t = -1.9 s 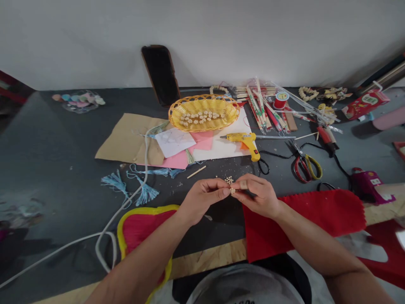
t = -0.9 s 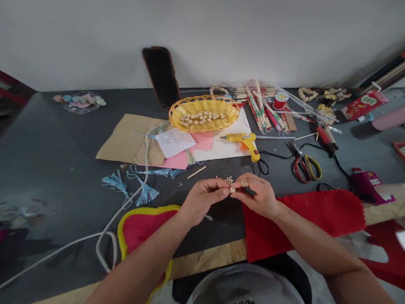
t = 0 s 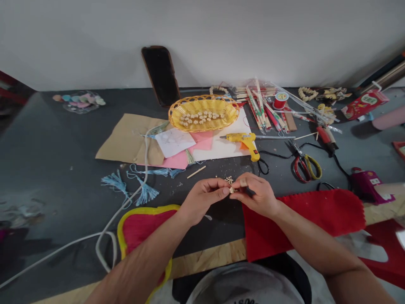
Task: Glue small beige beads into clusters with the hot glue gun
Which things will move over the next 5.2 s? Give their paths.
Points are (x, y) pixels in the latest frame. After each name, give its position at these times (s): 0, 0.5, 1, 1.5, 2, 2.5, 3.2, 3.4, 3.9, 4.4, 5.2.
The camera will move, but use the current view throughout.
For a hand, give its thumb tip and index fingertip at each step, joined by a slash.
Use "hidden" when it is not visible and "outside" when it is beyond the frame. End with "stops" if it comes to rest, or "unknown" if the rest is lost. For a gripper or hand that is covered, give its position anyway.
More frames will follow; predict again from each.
right hand: (231, 195)/(232, 189) (232, 195)/(229, 188) (231, 194)/(229, 191) (232, 192)/(230, 189) (233, 193)/(230, 190) (233, 192)/(231, 189) (233, 194)/(231, 189) (234, 194)/(230, 188) (234, 194)/(230, 188) (239, 191)/(232, 189) (234, 193)/(231, 189)

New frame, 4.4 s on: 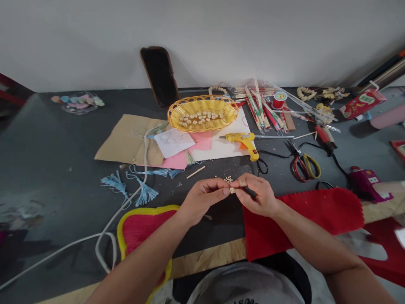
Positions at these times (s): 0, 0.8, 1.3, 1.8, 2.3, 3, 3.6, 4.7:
right hand: (238, 191)/(232, 188) (234, 193)/(230, 189) (233, 195)/(230, 191) (234, 193)/(230, 188) (235, 191)/(231, 185) (247, 179)/(243, 186) (233, 194)/(228, 188) (231, 192)/(229, 189)

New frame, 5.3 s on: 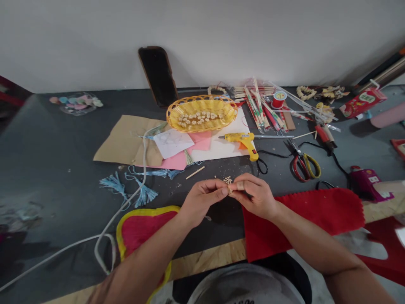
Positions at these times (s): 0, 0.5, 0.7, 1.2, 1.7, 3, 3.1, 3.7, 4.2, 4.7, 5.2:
small beige bead cluster: (230, 191) (231, 188) (231, 190) (230, 192) (229, 192) (229, 188) (230, 190) (239, 175) (242, 170) (223, 117) (209, 119)
left hand: (230, 190)/(230, 192) (232, 193)/(231, 189) (232, 191)/(231, 192) (232, 193)/(230, 191) (231, 194)/(229, 192) (230, 189)/(230, 193) (230, 190)/(231, 192) (231, 191)/(229, 184) (225, 183)/(221, 187) (207, 169)/(210, 185) (212, 176)/(214, 182)
right hand: (231, 193)/(228, 190) (232, 191)/(231, 188) (231, 193)/(230, 187) (230, 194)/(227, 189) (229, 194)/(227, 191) (232, 193)/(227, 189) (232, 192)/(227, 188) (241, 177)/(239, 176) (246, 173)/(243, 171) (225, 122)/(224, 122) (215, 121)/(210, 122)

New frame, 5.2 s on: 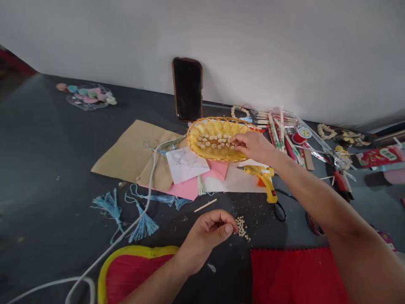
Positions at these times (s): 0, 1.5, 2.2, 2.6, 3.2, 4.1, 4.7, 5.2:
left hand: (235, 225)/(234, 230) (230, 217)/(223, 240) (226, 215)/(226, 215) (232, 220)/(232, 220) (233, 222)/(233, 223) (219, 213)/(219, 202) (216, 210)/(213, 195) (216, 207)/(215, 195)
right hand: (238, 148)/(232, 147) (263, 152)/(259, 148) (278, 220)/(273, 214) (284, 228)/(279, 228) (268, 236)/(256, 220) (265, 229)/(253, 205) (242, 207)/(234, 197) (269, 217)/(264, 217)

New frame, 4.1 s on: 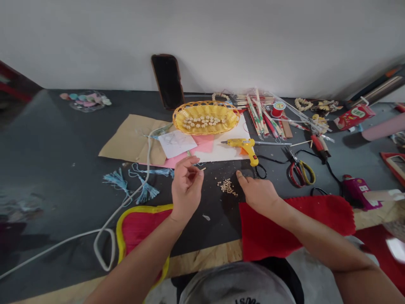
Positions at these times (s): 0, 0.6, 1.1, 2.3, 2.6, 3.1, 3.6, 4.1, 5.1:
left hand: (201, 171)/(199, 161) (201, 172)/(196, 160) (201, 170)/(198, 160) (204, 172)/(205, 166) (204, 173)/(207, 167) (208, 174)/(210, 169) (219, 188)/(222, 178) (218, 191)/(225, 183) (217, 182)/(225, 181)
right hand: (249, 188)/(238, 172) (224, 170)/(218, 165) (247, 174)/(245, 176) (259, 193)/(244, 179) (258, 193)/(245, 181) (280, 205)/(277, 197) (312, 224)/(305, 219) (233, 188)/(229, 186) (248, 179)/(241, 175)

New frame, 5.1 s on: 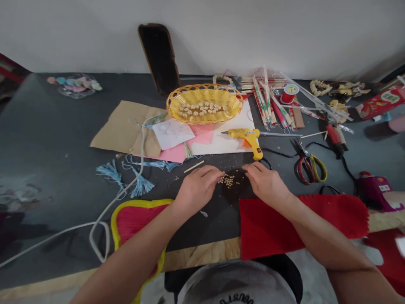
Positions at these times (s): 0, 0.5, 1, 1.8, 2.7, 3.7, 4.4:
single beige bead: hidden (219, 175) (226, 185) (230, 188) (229, 185) (204, 161) (203, 161)
left hand: (215, 177)/(224, 176) (217, 176)/(223, 173) (230, 185)/(229, 187) (231, 190)/(232, 192) (230, 188)/(232, 189) (203, 162)/(205, 162) (203, 162)/(204, 161)
right hand: (250, 174)/(243, 169) (238, 172)/(237, 174) (234, 188)/(225, 186) (234, 190)/(231, 190) (234, 189)/(230, 189) (225, 187)/(224, 168) (234, 177)/(228, 177)

